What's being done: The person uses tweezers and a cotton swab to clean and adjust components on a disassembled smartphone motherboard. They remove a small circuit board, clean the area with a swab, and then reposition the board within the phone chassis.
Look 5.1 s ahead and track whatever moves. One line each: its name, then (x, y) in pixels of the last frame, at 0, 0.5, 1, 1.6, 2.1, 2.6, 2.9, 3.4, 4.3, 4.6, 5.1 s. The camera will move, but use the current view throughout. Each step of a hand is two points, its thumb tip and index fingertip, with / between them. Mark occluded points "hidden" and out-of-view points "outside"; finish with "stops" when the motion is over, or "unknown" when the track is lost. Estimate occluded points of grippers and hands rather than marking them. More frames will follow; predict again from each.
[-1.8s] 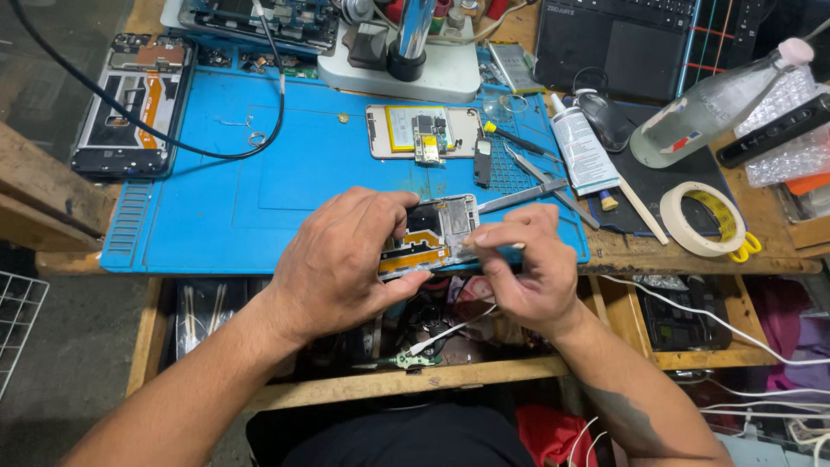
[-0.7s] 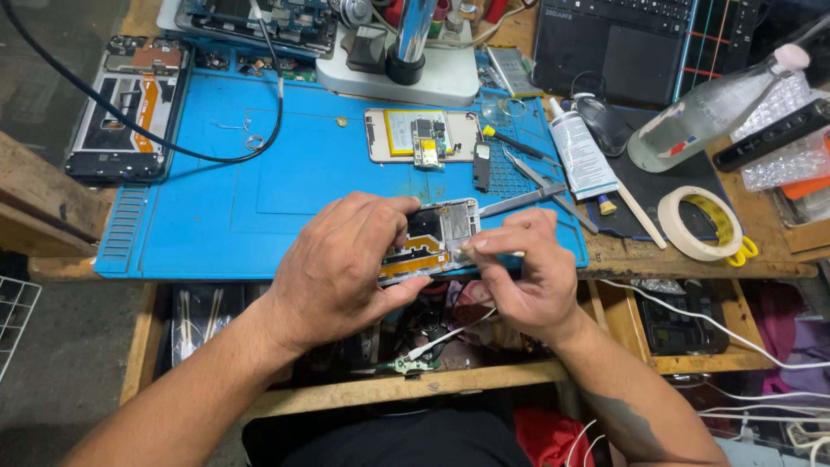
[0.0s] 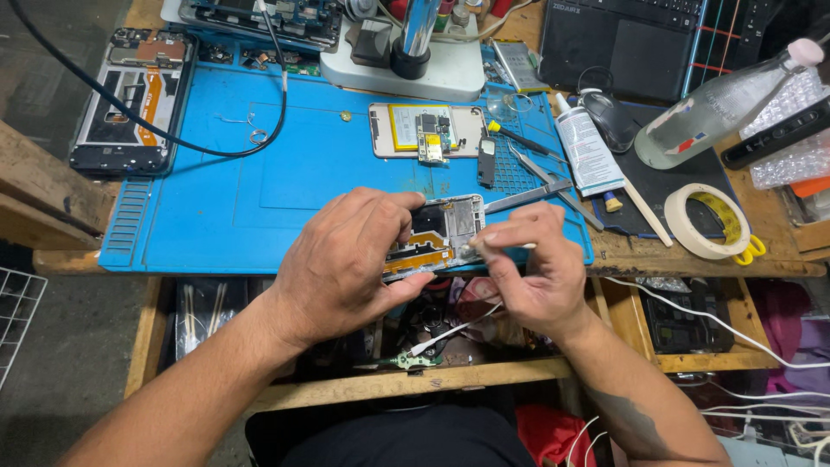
white cotton swab: (503, 246) (463, 254) (461, 253) (461, 251) (458, 247) (483, 255) (489, 250) stops
right hand: (485, 248)/(492, 238) (478, 267)/(475, 252) (473, 263)/(470, 251) stops

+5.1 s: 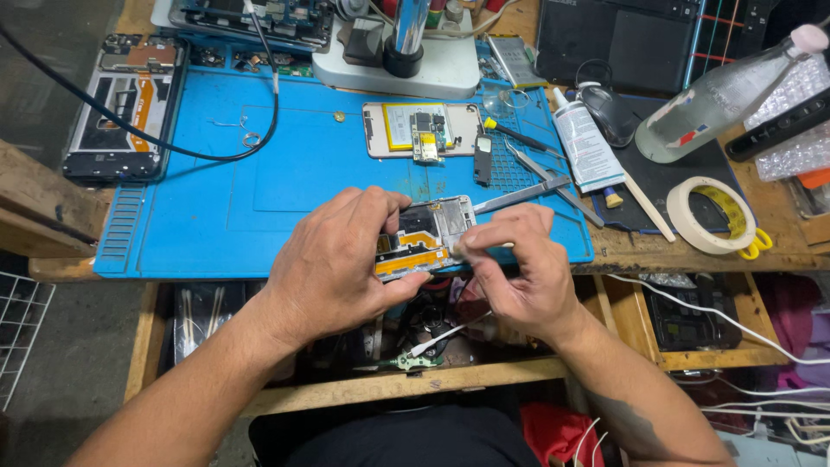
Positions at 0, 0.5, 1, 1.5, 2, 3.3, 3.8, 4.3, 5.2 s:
phone chassis with orange flex cables: (406, 239) (405, 238) (335, 210) (328, 209) stops
small circuit board with yellow label: (427, 139) (427, 139) (427, 139) (432, 137) (454, 249) (447, 252) stops
white cotton swab: (486, 246) (492, 247) (562, 221) (558, 228) (557, 230) (536, 246) (529, 259) (524, 261) (510, 267)
left hand: (420, 278)/(401, 213) (417, 279)/(403, 209) (342, 249)/(324, 177) (427, 165)/(429, 87) (463, 280)/(450, 195) (440, 279)/(428, 218) (446, 285)/(419, 230) (450, 285)/(440, 217) (458, 283)/(462, 238)
right hand: (472, 257)/(471, 244) (483, 258)/(482, 245) (543, 220)/(563, 216) (536, 222)/(557, 221) (535, 226)/(558, 224) (516, 243)/(537, 239) (509, 260)/(525, 251) (504, 262)/(515, 252) (494, 267)/(506, 258)

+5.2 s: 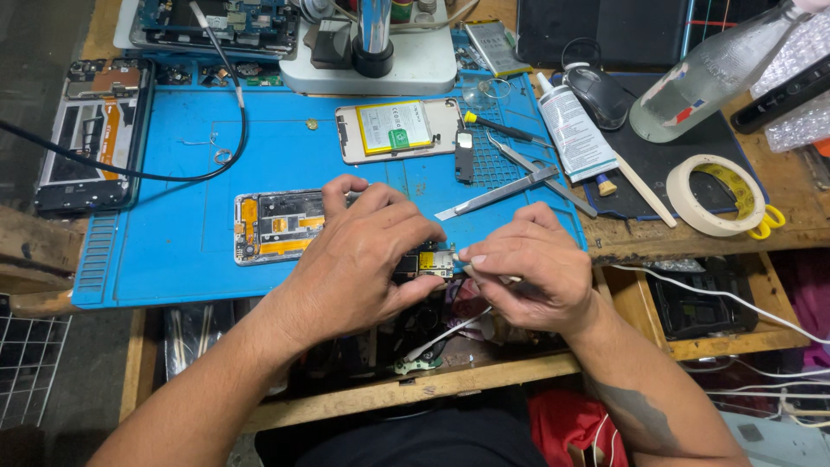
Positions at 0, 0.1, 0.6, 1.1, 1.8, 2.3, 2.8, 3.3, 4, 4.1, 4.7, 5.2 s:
white cotton swab: (488, 269) (490, 272) (483, 266) (484, 258) (488, 268) (486, 276) (485, 278) (482, 271) (484, 275) (484, 272) (482, 246) (485, 236)
right hand: (474, 269)/(481, 261) (477, 273)/(479, 262) (472, 267)/(477, 257) (473, 258)/(479, 249) (477, 268)/(480, 258) (472, 282)/(472, 268) (476, 284)/(473, 269) (474, 280)/(472, 267) (484, 277)/(483, 269) (485, 272)/(485, 262) (481, 261)/(482, 251) (525, 223)/(521, 175)

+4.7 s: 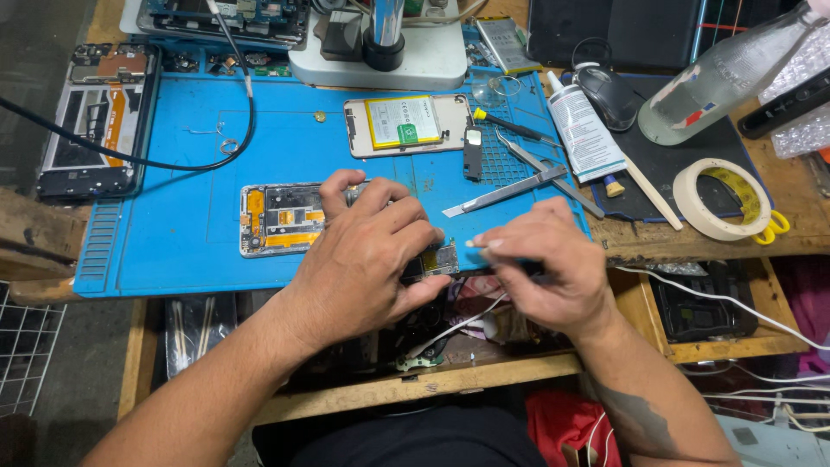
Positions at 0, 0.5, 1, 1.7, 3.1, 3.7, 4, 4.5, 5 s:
white cotton swab: (490, 245) (494, 235) (499, 225) (499, 225) (505, 247) (476, 271) (473, 270) (519, 215) (517, 211)
right hand: (489, 260)/(491, 250) (534, 223)/(533, 174) (652, 134)/(661, 110) (630, 186)/(648, 173) (540, 259)/(516, 234) (482, 270)/(486, 260) (481, 270)/(485, 259) (519, 221)/(524, 206) (569, 137)/(574, 119)

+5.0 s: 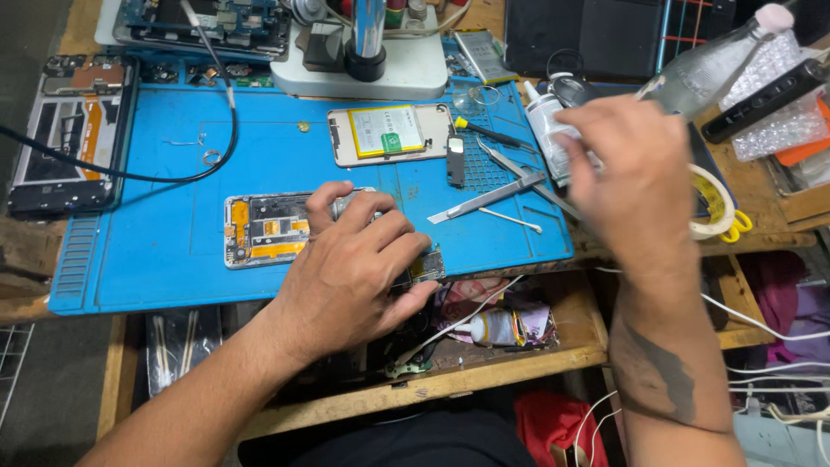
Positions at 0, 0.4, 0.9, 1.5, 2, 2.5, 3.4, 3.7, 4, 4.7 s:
metal tweezers: (528, 179) (501, 159) (497, 201) (483, 262) stops
right hand: (551, 145)/(555, 129) (496, 165)/(513, 157) (520, 194)/(507, 181) (482, 262)/(489, 254) stops

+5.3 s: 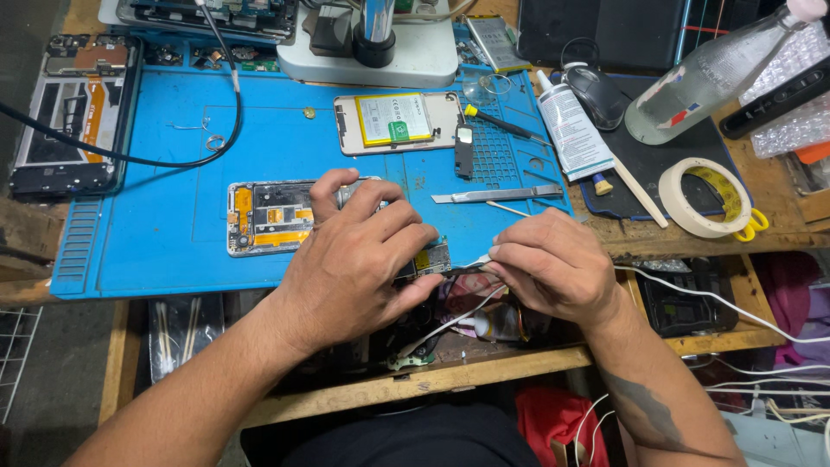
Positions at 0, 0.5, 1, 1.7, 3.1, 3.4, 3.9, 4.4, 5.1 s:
metal tweezers: (490, 258) (489, 258) (493, 254) (486, 321) (542, 320) (533, 292) (485, 260) (478, 264) (477, 264)
left hand: (433, 285)/(427, 243) (434, 285)/(428, 243) (433, 284)/(427, 245) (467, 354)/(460, 326) (451, 296)/(425, 224) (437, 289)/(417, 228) (430, 285)/(422, 240) stops
right hand: (485, 258)/(495, 249) (484, 260)/(492, 246) (490, 256)/(503, 243) (487, 333)/(498, 308) (542, 323)/(559, 306) (529, 302)/(551, 282) (476, 275)/(492, 264) (472, 275)/(483, 267) (469, 279)/(480, 267)

